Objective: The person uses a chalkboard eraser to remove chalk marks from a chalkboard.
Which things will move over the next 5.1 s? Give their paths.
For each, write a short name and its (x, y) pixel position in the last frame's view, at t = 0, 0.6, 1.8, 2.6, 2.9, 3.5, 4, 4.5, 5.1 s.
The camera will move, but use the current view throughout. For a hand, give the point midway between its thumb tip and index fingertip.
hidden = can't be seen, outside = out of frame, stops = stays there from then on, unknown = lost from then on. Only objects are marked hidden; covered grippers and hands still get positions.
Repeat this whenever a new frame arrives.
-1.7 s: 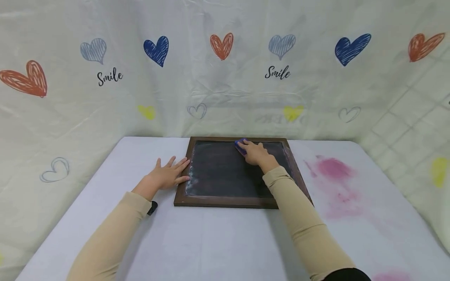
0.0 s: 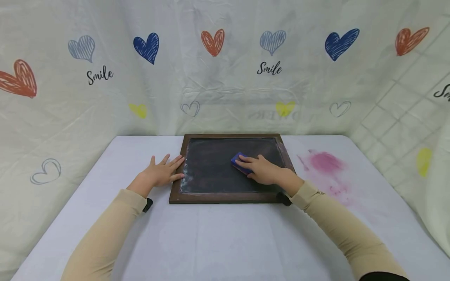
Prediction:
blue chalkboard eraser: (241, 163) (232, 171) (214, 163) (249, 145) (259, 143) (243, 161) (259, 149) (269, 144) hidden
right hand: (247, 169) (241, 177) (222, 169) (255, 148) (264, 146) (251, 167) (266, 155) (276, 147) unknown

